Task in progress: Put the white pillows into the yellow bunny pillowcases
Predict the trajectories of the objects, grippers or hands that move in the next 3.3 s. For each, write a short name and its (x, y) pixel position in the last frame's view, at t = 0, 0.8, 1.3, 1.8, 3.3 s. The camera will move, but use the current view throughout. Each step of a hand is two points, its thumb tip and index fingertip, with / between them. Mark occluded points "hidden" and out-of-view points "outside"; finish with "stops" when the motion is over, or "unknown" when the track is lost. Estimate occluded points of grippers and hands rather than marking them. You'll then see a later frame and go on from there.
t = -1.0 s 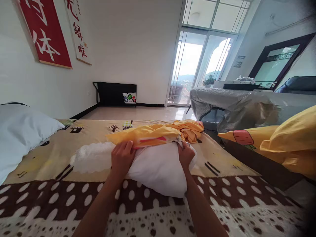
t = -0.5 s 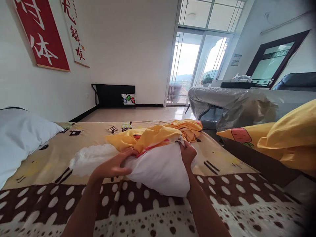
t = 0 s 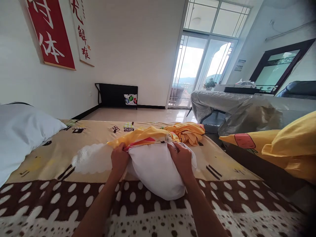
white pillow: (159, 169) (187, 161) (173, 161) (135, 181) (120, 199)
yellow bunny pillowcase: (144, 137) (151, 139) (143, 140) (145, 145) (133, 144)
left hand: (126, 150)/(126, 152) (151, 162)/(153, 166) (124, 156)/(124, 158) (110, 156)/(111, 155) (124, 162)/(134, 152)
right hand: (170, 143)/(170, 145) (162, 152)/(165, 148) (148, 179)/(146, 159) (148, 184)/(142, 157) (130, 188)/(132, 160)

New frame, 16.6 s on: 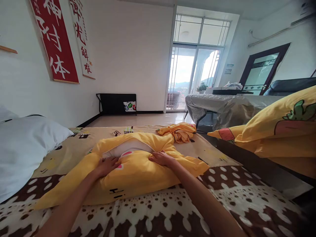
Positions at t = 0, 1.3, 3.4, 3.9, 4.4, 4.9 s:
white pillow: (129, 147) hidden hidden (130, 161) hidden hidden
yellow bunny pillowcase: (129, 168) (130, 148) hidden (124, 148) (135, 164) (134, 165)
left hand: (119, 161)/(119, 159) (98, 117)/(90, 125) unknown
right hand: (149, 156)/(152, 156) (167, 116)/(167, 118) unknown

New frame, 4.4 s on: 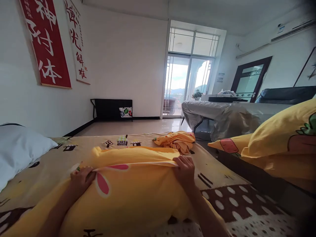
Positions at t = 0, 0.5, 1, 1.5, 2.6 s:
white pillow: hidden hidden hidden (127, 193) (134, 209)
yellow bunny pillowcase: (126, 191) (124, 193) (104, 219) outside (127, 200)
left hand: (92, 172)/(91, 175) (86, 163)/(86, 166) (54, 171)/(42, 178) (133, 179)/(134, 179) (157, 165)/(157, 164)
right hand: (175, 163)/(171, 163) (167, 163)/(166, 166) (174, 156)/(175, 158) (188, 205)/(185, 206) (154, 173)/(154, 170)

